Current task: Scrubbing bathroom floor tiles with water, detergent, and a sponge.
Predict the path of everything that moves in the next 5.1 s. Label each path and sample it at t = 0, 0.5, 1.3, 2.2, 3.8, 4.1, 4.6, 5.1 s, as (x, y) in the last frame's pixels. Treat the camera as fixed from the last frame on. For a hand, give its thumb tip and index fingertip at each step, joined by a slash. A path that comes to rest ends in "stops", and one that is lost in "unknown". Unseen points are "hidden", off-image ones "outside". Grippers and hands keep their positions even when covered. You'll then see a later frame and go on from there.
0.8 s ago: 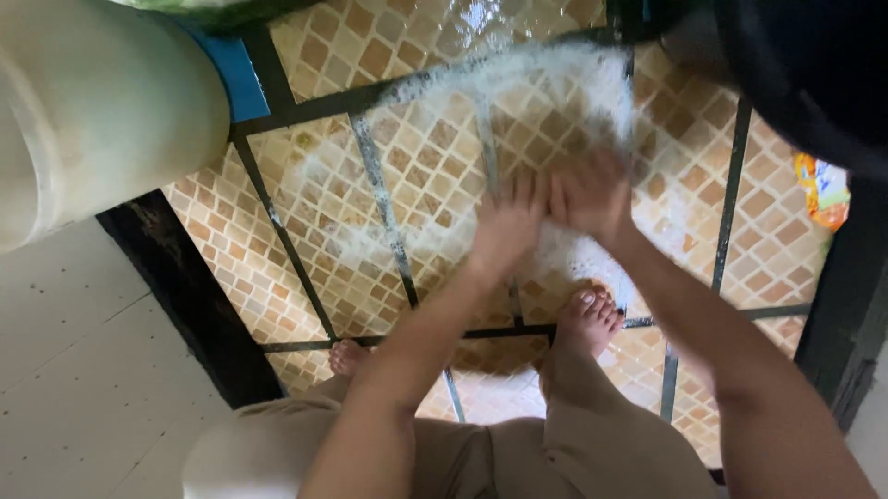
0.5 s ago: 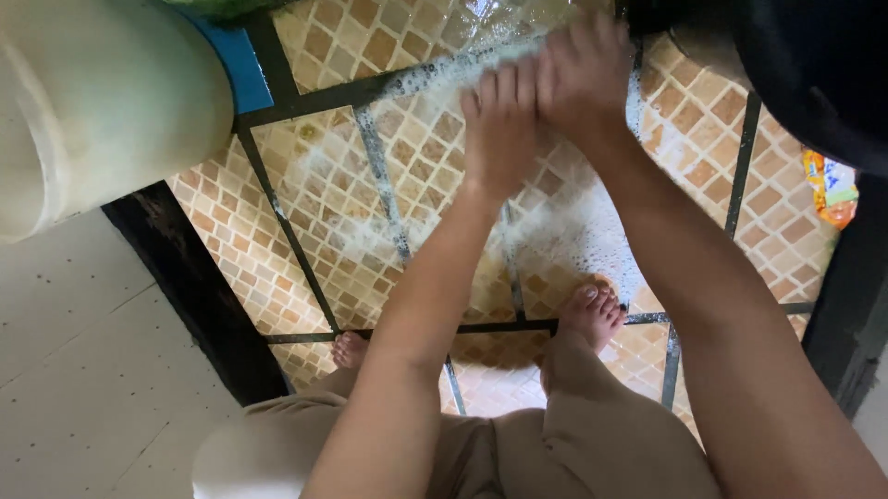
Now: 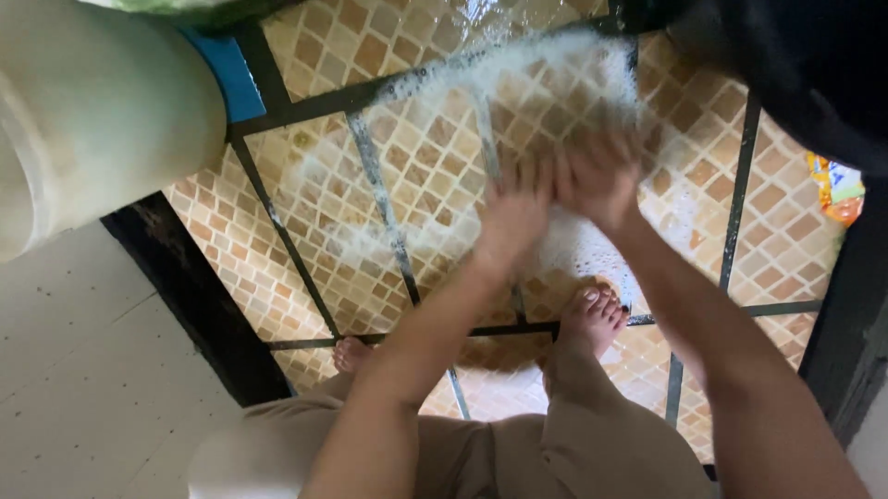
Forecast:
pink-red scrubbing sponge: (559, 182) (538, 247) (554, 242) (589, 205) (516, 122) (543, 227) (535, 125) (541, 117)
left hand: (544, 199)/(547, 166) (522, 248)/(522, 223) (538, 246)/(545, 215) (579, 218)/(580, 178) (499, 140)/(498, 101) (534, 218)/(531, 187) (523, 136)/(523, 102) (505, 121)/(518, 94)
right hand: (560, 160)/(573, 166) (526, 225)/(536, 223) (555, 207)/(566, 221) (593, 169)/(606, 189) (517, 102)/(523, 104) (540, 201)/(542, 174) (530, 109)/(539, 95) (537, 110)/(539, 92)

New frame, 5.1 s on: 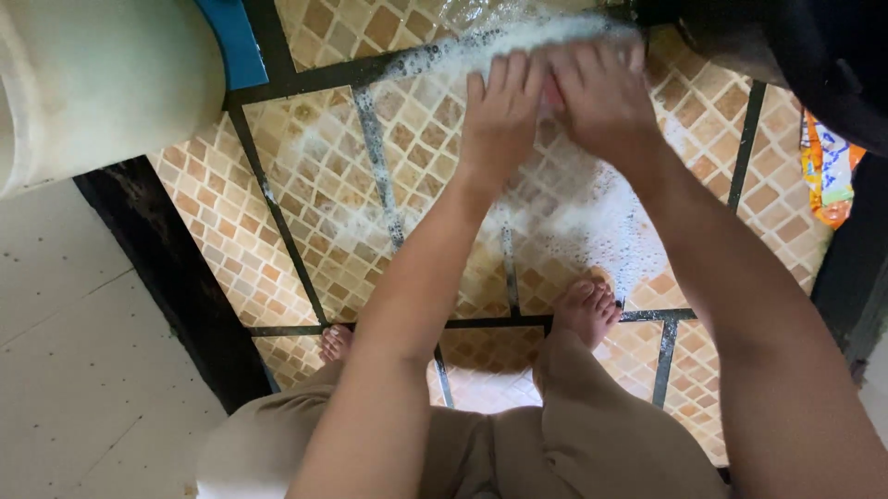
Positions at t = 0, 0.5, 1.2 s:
pink-red scrubbing sponge: (554, 93) (562, 168) (629, 168)
left hand: (517, 95)/(532, 67) (544, 166)/(549, 133) (621, 162)/(619, 131)
right hand: (551, 85)/(554, 66) (548, 156)/(558, 133) (628, 179)/(644, 154)

